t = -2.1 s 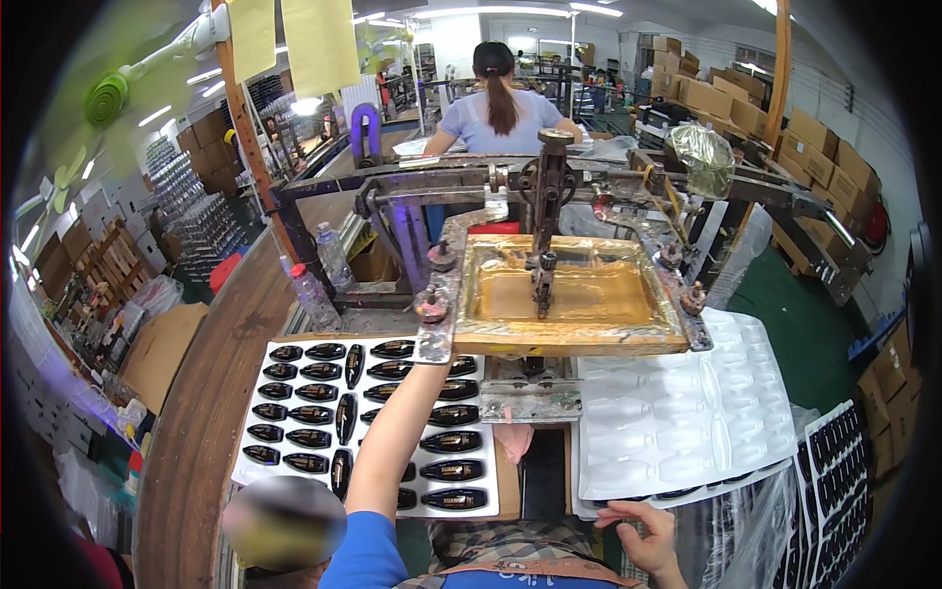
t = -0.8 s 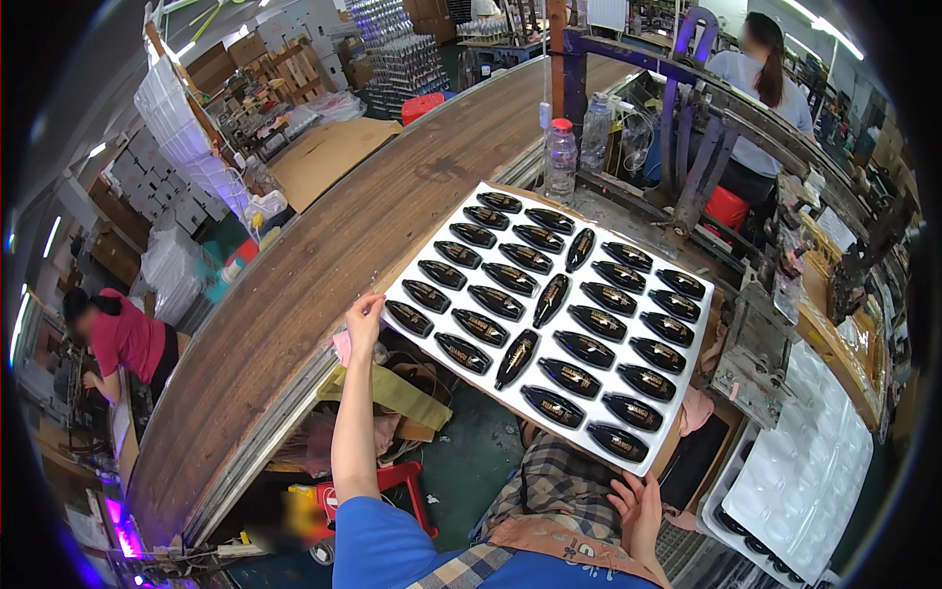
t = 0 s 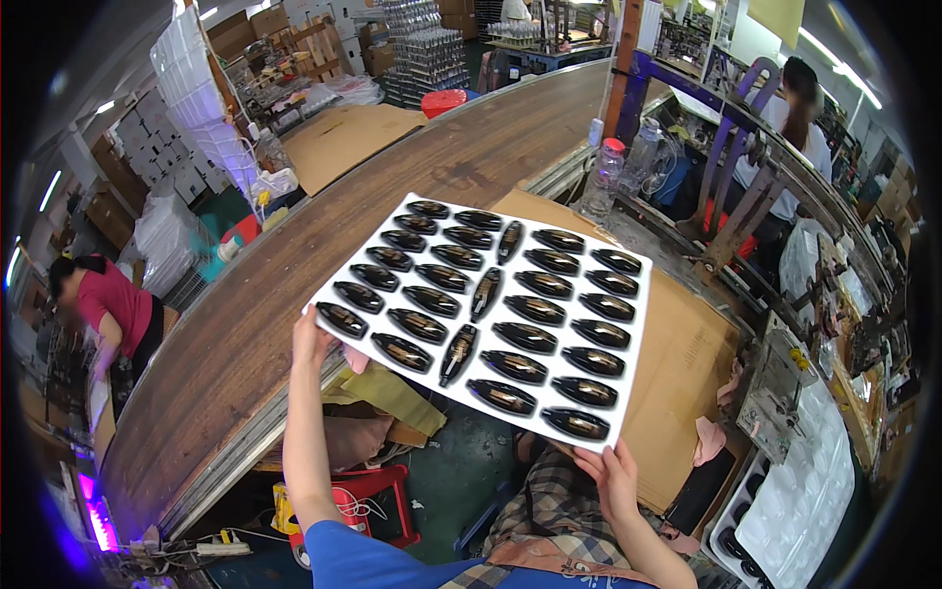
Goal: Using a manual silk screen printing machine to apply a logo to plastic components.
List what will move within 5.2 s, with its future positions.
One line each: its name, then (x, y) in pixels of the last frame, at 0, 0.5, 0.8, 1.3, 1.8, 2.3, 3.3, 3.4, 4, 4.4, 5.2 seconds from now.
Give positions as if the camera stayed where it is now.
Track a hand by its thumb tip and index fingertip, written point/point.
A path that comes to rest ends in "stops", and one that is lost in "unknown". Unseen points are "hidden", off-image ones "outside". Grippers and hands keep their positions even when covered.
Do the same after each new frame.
white tray filled with printed black bottles: (483, 309) (325, 312) (295, 313) (318, 259) (322, 246) (456, 263) stops
white molded plastic tray: (802, 493) (802, 493) (802, 493) (802, 493) (802, 493) (802, 493) (814, 535) (819, 551) outside (856, 505) (462, 296)
glossy black bottle: hidden hidden hidden hidden hidden hidden hidden (767, 554) (767, 554) (768, 541) (768, 519)
left hand: (312, 303)/(325, 300) (216, 391)/(225, 381) (213, 412)/(220, 399) (261, 362)/(267, 348) (287, 351)/(300, 346) (295, 345)/(309, 339) (693, 538)/(705, 533) (697, 537)/(707, 534) (747, 559)/(779, 533) (739, 543)/(773, 504) (426, 389)/(422, 378)
right hand: (611, 447)/(602, 431) (477, 343)/(463, 336) (431, 310)/(421, 306) (435, 320)/(424, 317) (500, 443)/(480, 439) (610, 497)/(592, 485) outside unknown

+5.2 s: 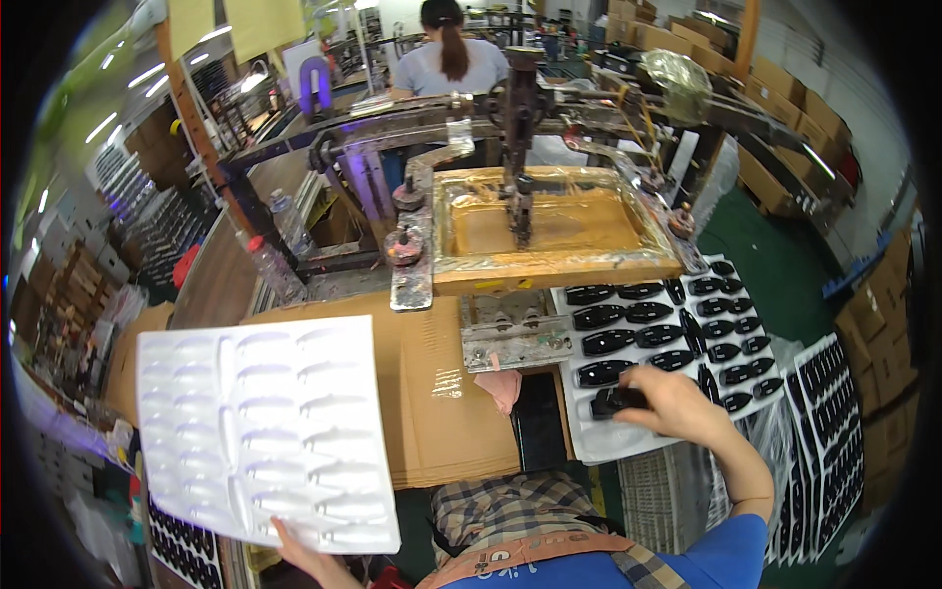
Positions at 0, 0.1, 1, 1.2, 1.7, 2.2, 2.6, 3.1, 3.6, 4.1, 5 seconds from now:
white molded plastic tray: (262, 434) (283, 424) (350, 404) (352, 402) (345, 411) stops
glossy black bottle: (615, 401) (596, 337) hidden hidden hidden hidden (425, 309) stops
glossy black bottle: (614, 402) (614, 402) (614, 402) (607, 406) (659, 316) hidden hidden hidden hidden (434, 333) (428, 335)
glossy black bottle: (606, 373) (606, 373) (606, 373) (606, 373) (606, 373) (606, 373) (606, 373) (636, 322) hidden hidden hidden
left hand: (274, 518)/(276, 512) (295, 505)/(292, 500) (440, 440)/(424, 412) (469, 427)/(464, 395) (438, 301)/(437, 279) (416, 248)/(421, 238) (400, 301)/(400, 302) (413, 283)/(406, 272) (390, 260)/(392, 252) (402, 329)/(400, 328) (393, 269)/(396, 261)
right hand: (624, 417)/(627, 381) (610, 363)/(614, 315) (602, 338)/(601, 315) (609, 423)/(615, 397) (650, 340)/(658, 299) (531, 315)/(538, 289) (605, 336)/(604, 321) (634, 349)/(639, 306) (514, 318)/(522, 285) (600, 352)/(606, 329) (521, 320)/(527, 282)

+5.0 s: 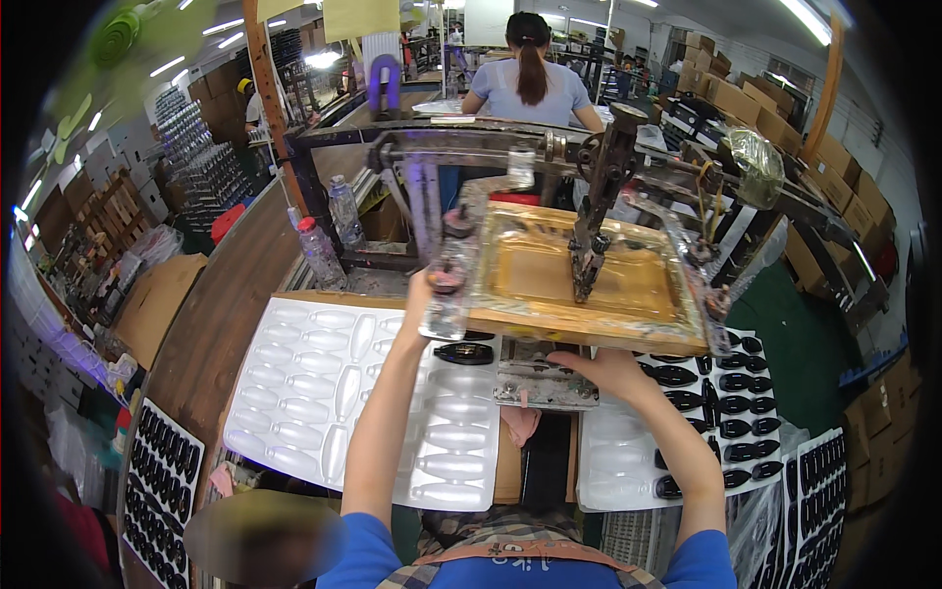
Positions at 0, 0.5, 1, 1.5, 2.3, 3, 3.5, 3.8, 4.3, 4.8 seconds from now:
glossy black bottle: (632, 367) (631, 367) (663, 360) hidden hidden hidden hidden hidden hidden hidden
glossy black bottle: hidden hidden hidden hidden (669, 366) (671, 391) hidden hidden hidden hidden
left hand: (448, 282)/(452, 274) (434, 360)/(434, 361) (466, 311)/(462, 293) (434, 286)/(441, 285) (420, 327)/(417, 327) (558, 115)/(551, 142) (552, 117)/(548, 143) (509, 361)/(527, 282) (447, 504)/(468, 471) (489, 338)/(495, 320)
right hand: (561, 361)/(575, 325) (631, 371)/(632, 352) (651, 381)/(665, 342) (557, 358)/(568, 326) (666, 375)/(677, 348) (664, 413)/(677, 380) (587, 350)/(597, 312) (555, 365)/(566, 333) (619, 373)/(621, 353) (641, 364)/(653, 327)

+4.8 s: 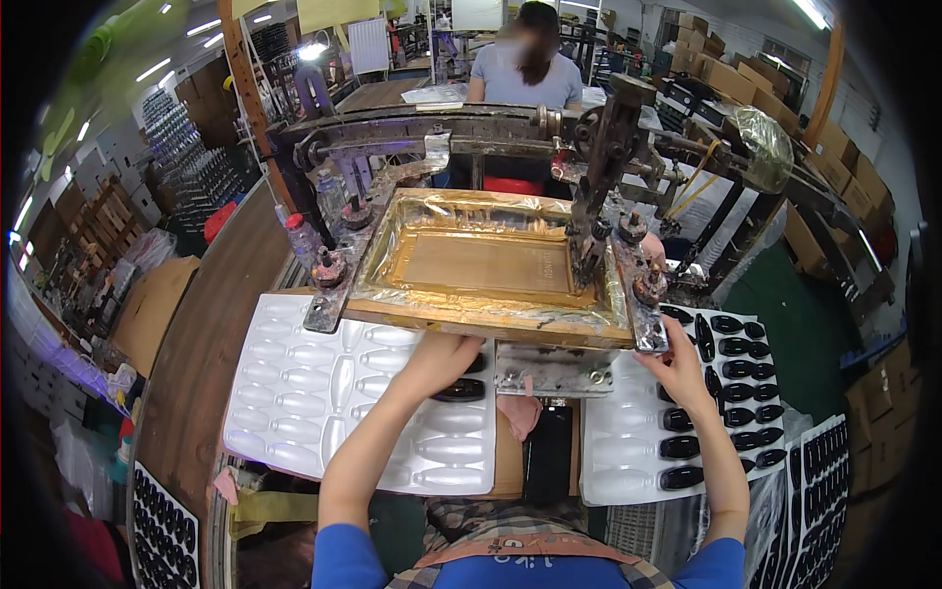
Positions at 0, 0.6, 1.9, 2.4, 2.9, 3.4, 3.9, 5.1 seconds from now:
glossy black bottle: hidden (447, 364) (451, 418) stops
glossy black bottle: hidden hidden hidden hidden hidden hidden (421, 379) (450, 479)
glossy black bottle: (681, 477) (681, 477) (681, 477) (681, 477) (679, 479) (676, 365) hidden hidden
glossy black bottle: (680, 446) (680, 446) (680, 446) (680, 446) (680, 446) (680, 446) hidden (665, 361)
left hand: (484, 334)/(489, 316) (405, 348)/(409, 347) (454, 271)/(459, 263) (403, 429)/(407, 431) (418, 435)/(409, 452) (502, 310)/(500, 302) (378, 359)/(369, 340) (494, 298)/(498, 282)
right hand: (643, 356)/(655, 318) (580, 365)/(588, 331) (567, 361)/(576, 321) (641, 380)/(644, 359) (684, 494)/(690, 466) (670, 386)/(681, 340) (558, 359)/(566, 332) (655, 377)/(664, 335)

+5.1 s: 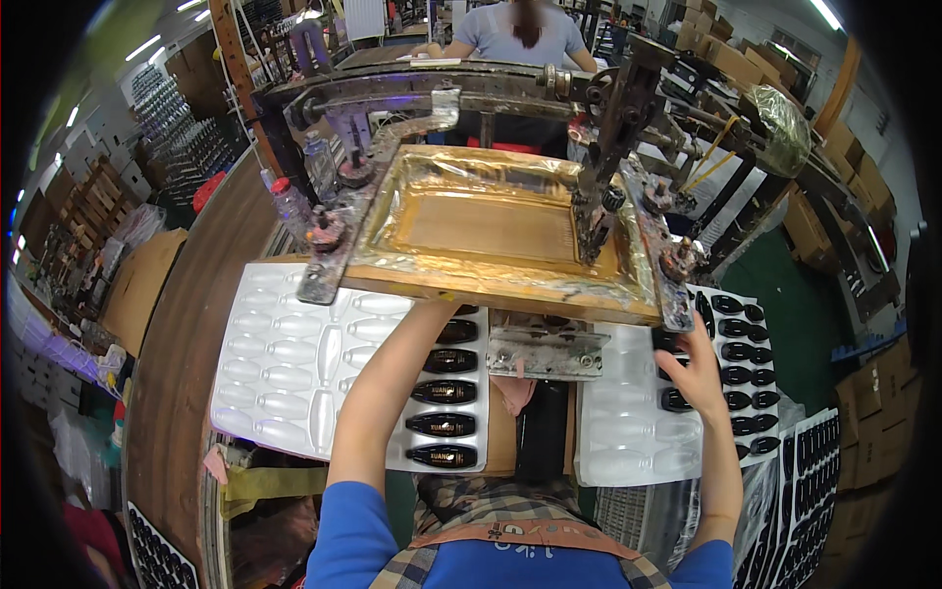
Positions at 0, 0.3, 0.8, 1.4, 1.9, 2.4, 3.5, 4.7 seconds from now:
glossy black bottle: (670, 340) hidden hidden hidden (398, 263) (372, 302) hidden hidden
glossy black bottle: (676, 399) (673, 399) (670, 400) (674, 357) hidden hidden (383, 308) (377, 330)
glossy black bottle: (682, 370) (682, 370) (682, 370) (682, 370) (682, 370) (678, 374) hidden (435, 289)
left hand: (492, 265)/(497, 248) (432, 225)/(439, 214) (362, 266)/(360, 268) (482, 247)/(474, 231) (361, 250)/(368, 248) (357, 294)/(352, 292) (349, 298)/(352, 304) (397, 261)/(401, 259)
right hand: (657, 356)/(669, 312) (561, 333)/(572, 295) (664, 411)/(682, 375) (661, 363)/(674, 319) (581, 338)/(590, 309) (680, 393)/(689, 358) (659, 321)/(664, 301) (556, 336)/(568, 300)

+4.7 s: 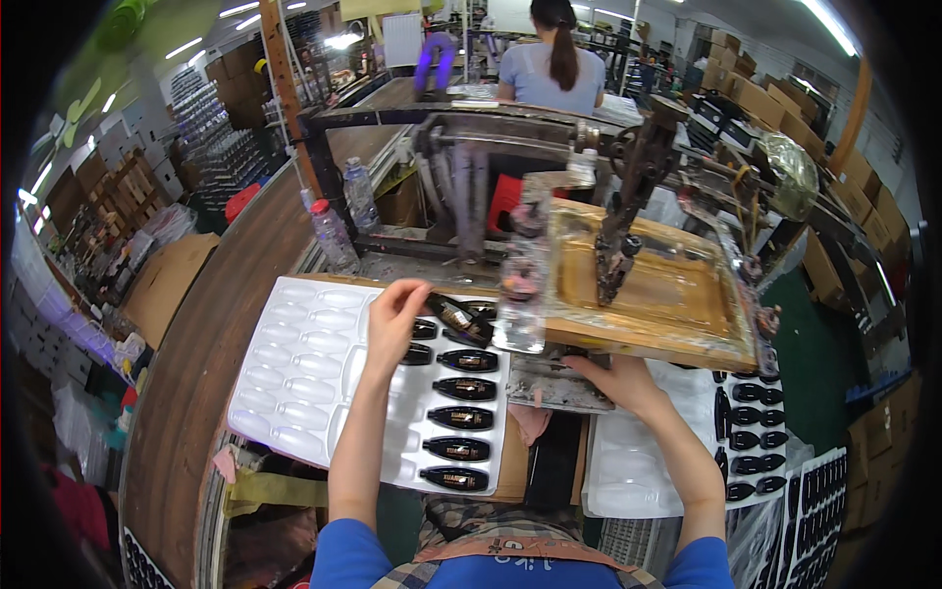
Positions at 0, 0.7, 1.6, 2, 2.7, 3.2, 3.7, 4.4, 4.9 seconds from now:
glossy black bottle: (459, 318) (405, 381) (397, 380) stops
glossy black bottle: hidden hidden (388, 388) (388, 409) stops
glossy black bottle: hidden hidden hidden hidden hidden hidden hidden (403, 382) (382, 464)
left hand: (425, 289)/(428, 287) (377, 341)/(372, 341) (352, 368)/(355, 367) (351, 398)/(349, 390) (495, 282)/(497, 265) (341, 417)/(343, 414) (438, 332)/(436, 319) (366, 356)/(371, 352) (349, 448)/(348, 452)
right hand: (570, 368)/(584, 335) (696, 365)/(703, 345) (648, 356)/(654, 334) (689, 334)/(692, 321) (586, 366)/(598, 325) (697, 347)/(700, 334) (722, 343)/(732, 323) (579, 382)/(600, 361) (720, 420)/(737, 399)

